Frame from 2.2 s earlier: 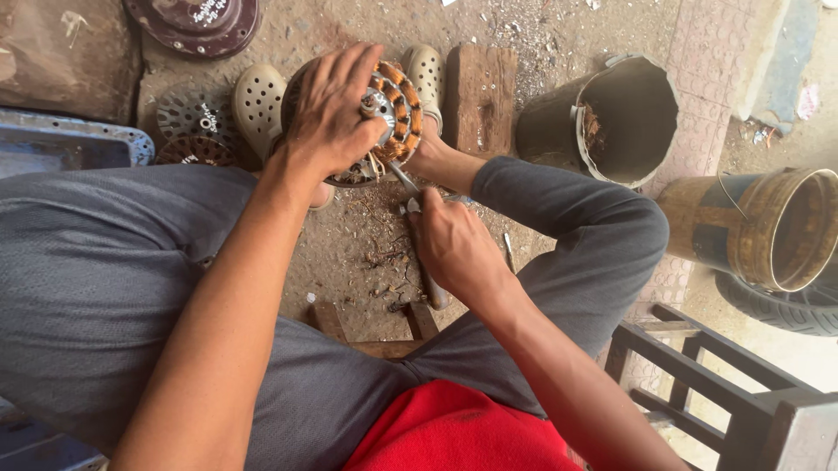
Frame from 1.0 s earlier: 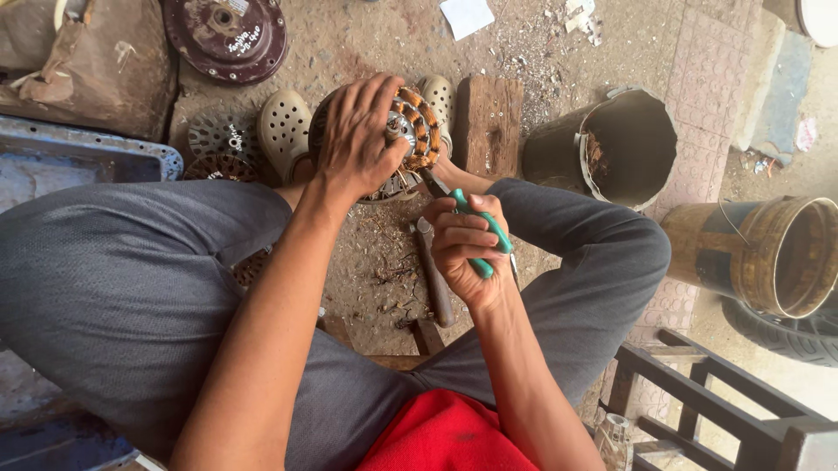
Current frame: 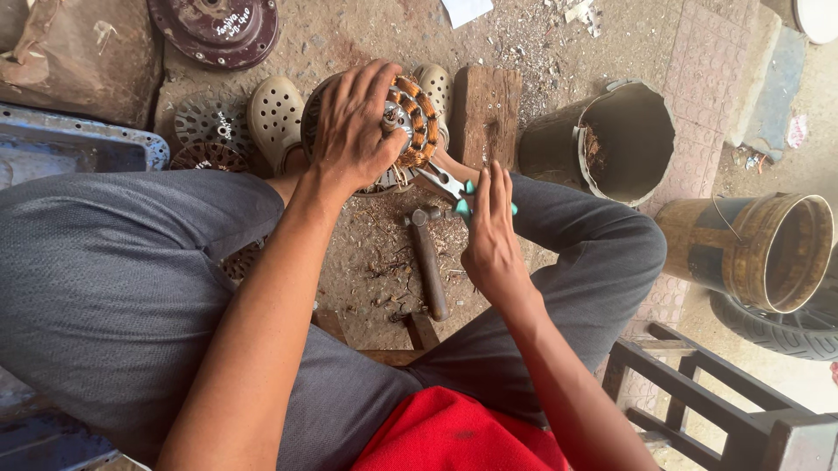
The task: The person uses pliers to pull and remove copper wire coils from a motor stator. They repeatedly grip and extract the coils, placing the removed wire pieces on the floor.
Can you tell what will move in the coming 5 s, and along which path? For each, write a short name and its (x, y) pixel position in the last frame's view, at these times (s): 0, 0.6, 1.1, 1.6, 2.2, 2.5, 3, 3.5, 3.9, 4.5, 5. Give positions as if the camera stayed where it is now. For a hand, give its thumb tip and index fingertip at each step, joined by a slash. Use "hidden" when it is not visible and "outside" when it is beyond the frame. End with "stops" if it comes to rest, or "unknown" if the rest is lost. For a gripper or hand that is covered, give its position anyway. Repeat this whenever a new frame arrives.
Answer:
green-handled pliers: (461, 194) (456, 199) (490, 264) (522, 292) (428, 318) (475, 320) (458, 271) (436, 251) (440, 246) (441, 251) (429, 247)
round motor stator: (382, 127) (375, 127) (379, 127) (409, 178) (409, 178) (409, 178) (409, 178) (391, 140) stops
copper wire coil: (415, 157) (418, 145) (484, 187) (520, 202) (323, 236) outside hidden hidden hidden hidden hidden
left hand: (396, 130)/(388, 67) (408, 103)/(385, 65) (403, 106)/(387, 70) (455, 255)/(441, 159) (313, 302)/(308, 287) outside (368, 166)/(350, 99) (416, 179)/(365, 73) (410, 178)/(364, 73) stops
right hand: (489, 242)/(492, 176) (472, 226)/(448, 216) (505, 300)/(492, 284) (542, 344)/(515, 323) (449, 358)/(426, 289) (481, 363)/(467, 310) (462, 302)/(440, 281) (443, 268)/(423, 259) (441, 257)/(428, 258) (441, 268)/(414, 267) (438, 253)/(402, 260)

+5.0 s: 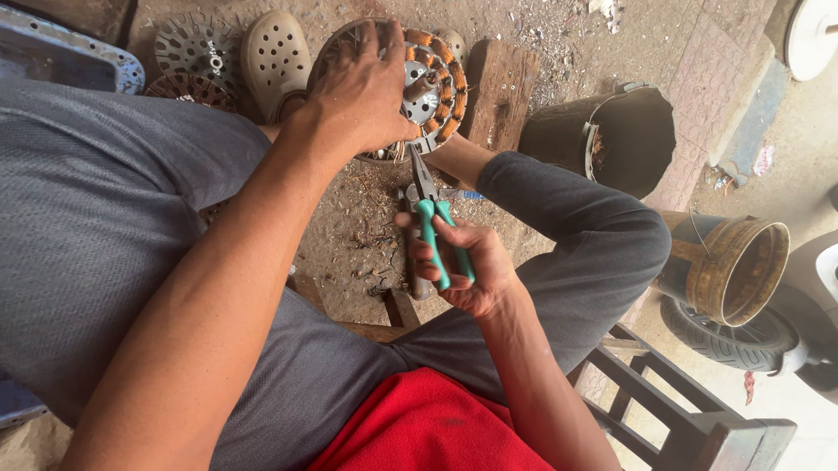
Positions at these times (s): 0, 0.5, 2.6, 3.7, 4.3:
green-handled pliers: (432, 212) (453, 235) (443, 203) (425, 195) (434, 186)
copper wire coil: (448, 130) (448, 130) (415, 140) (413, 157) (411, 153)
left hand: (417, 140)/(390, 20) (429, 113)/(394, 29) unknown
right hand: (441, 219)/(402, 222) (446, 263)/(426, 244) (450, 214)/(453, 192) (418, 204)/(419, 211) (422, 186)/(434, 170)

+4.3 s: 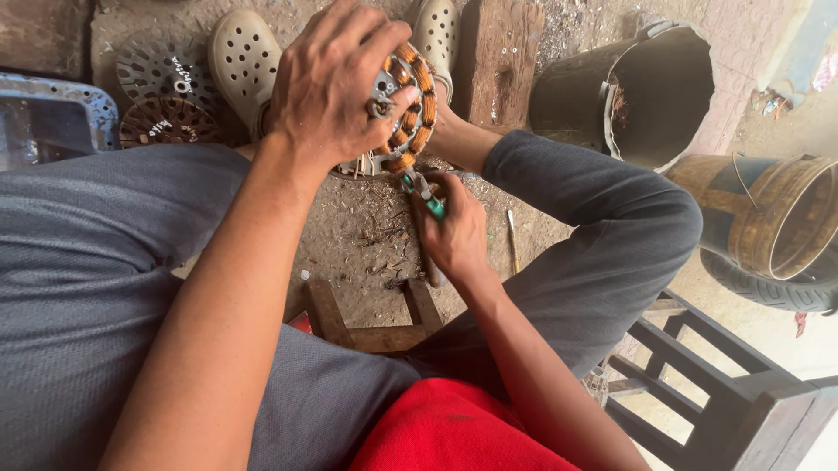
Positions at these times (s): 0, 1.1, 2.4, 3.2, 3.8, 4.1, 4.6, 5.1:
green-handled pliers: (428, 196) (422, 222) (430, 325) (417, 261) (424, 233) (426, 235) (419, 245) (423, 228)
round motor stator: (371, 105) (365, 108) (377, 190) (380, 132) (355, 123) (356, 121) stops
copper wire coil: (399, 162) (387, 161) outside hidden hidden hidden hidden hidden
left hand: (410, 89)/(393, 36) (403, 86)/(394, 37) outside (350, 136)/(336, 31) (340, 116)/(326, 56) (344, 117)/(329, 62) (343, 122)/(328, 61) (340, 119)/(331, 51)
right hand: (415, 198)/(427, 177) (449, 264)/(414, 249) (449, 390)/(418, 313) (420, 296)/(384, 271) (435, 235)/(401, 241) (433, 242)/(396, 245) (416, 277)/(407, 264) (418, 259)/(417, 245)

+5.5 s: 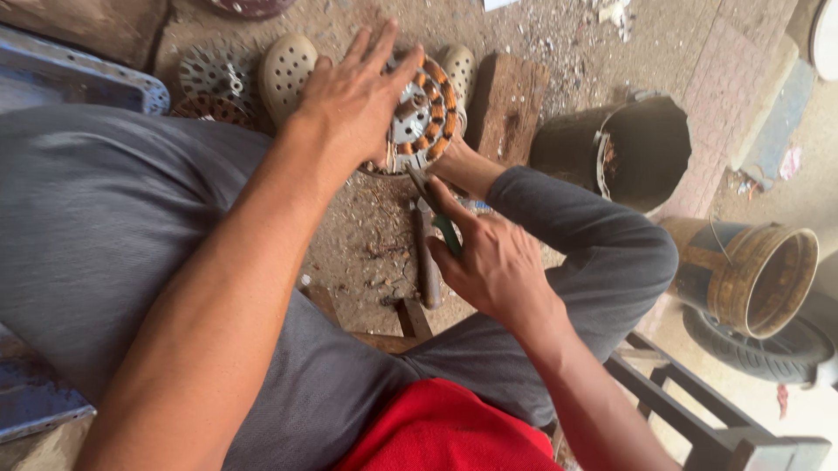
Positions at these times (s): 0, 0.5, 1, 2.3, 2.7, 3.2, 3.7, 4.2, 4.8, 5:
green-handled pliers: (441, 220) (440, 224) (440, 197) (431, 232) (435, 218) (455, 231) (462, 267) (469, 267) stops
round motor stator: (401, 113) (414, 111) (417, 114) (410, 127) (424, 114) (428, 119) (439, 123) (443, 115) (444, 118) (452, 123)
left hand: (376, 163)/(413, 42) (375, 112)/(419, 40) (364, 138)/(413, 43) (377, 140)/(410, 33) (377, 130)/(405, 62) (373, 152)/(403, 52) (413, 147)/(402, 142) (421, 138)/(413, 145) (411, 161)/(410, 149) (415, 163)/(404, 156)
right hand: (433, 242)/(436, 175) (436, 252)/(429, 185) (445, 227)/(430, 161) (418, 243)/(419, 186) (427, 245)/(427, 176) (446, 272)/(438, 216) (471, 314)/(442, 260) (477, 315)/(449, 263) stops

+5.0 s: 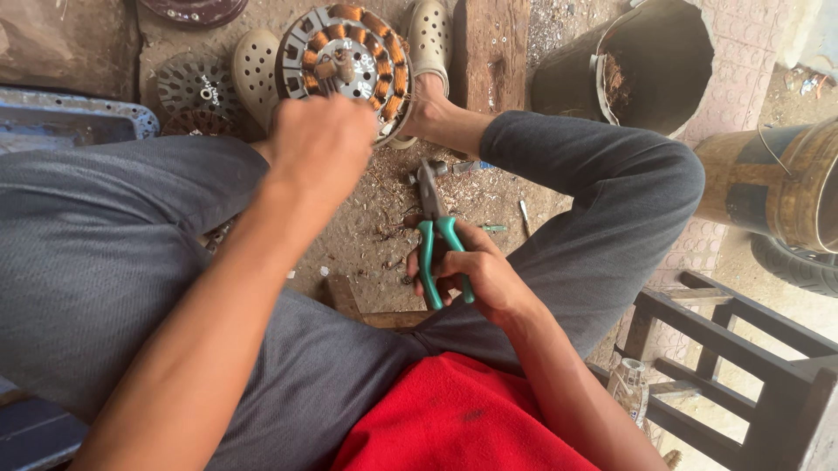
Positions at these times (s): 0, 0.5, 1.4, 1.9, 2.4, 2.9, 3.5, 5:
green-handled pliers: (437, 228) (387, 193) (393, 167) (393, 185) (391, 179) (407, 178) (403, 197) (413, 201)
left hand: (357, 131)/(344, 126) (346, 89)/(314, 3) (361, 87)/(318, 35) (359, 87)/(296, 2) (377, 90)/(300, 1) (375, 63)/(349, 32) (383, 68)/(356, 22) (348, 132)/(328, 27)
right hand: (445, 269)/(421, 224) (391, 210)/(370, 161) (388, 171)/(376, 161) (390, 206)/(372, 173) (386, 185)/(378, 180) (412, 195)/(385, 165) (402, 212)/(384, 173) (417, 214)/(394, 194)

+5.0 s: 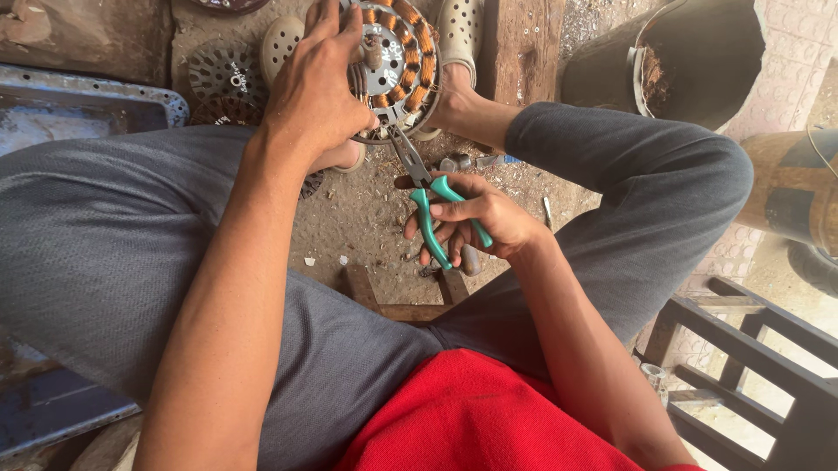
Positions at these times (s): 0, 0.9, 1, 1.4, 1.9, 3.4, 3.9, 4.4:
green-handled pliers: (431, 194) (419, 139) (420, 139) (419, 139) (424, 159) (393, 170) (471, 144) (408, 182)
left hand: (367, 121)/(351, 12) (367, 118)/(354, 11) (368, 118)/(356, 13) (370, 125)/(354, 8) (357, 118)/(350, 9) (373, 39)/(362, 52) unknown
right hand: (434, 208)/(411, 187) (452, 160)/(460, 167) (454, 159)/(460, 162) (441, 154)/(450, 146) (431, 187)/(428, 128) (396, 221)/(393, 142) (485, 212)/(459, 136) (402, 231)/(407, 153)

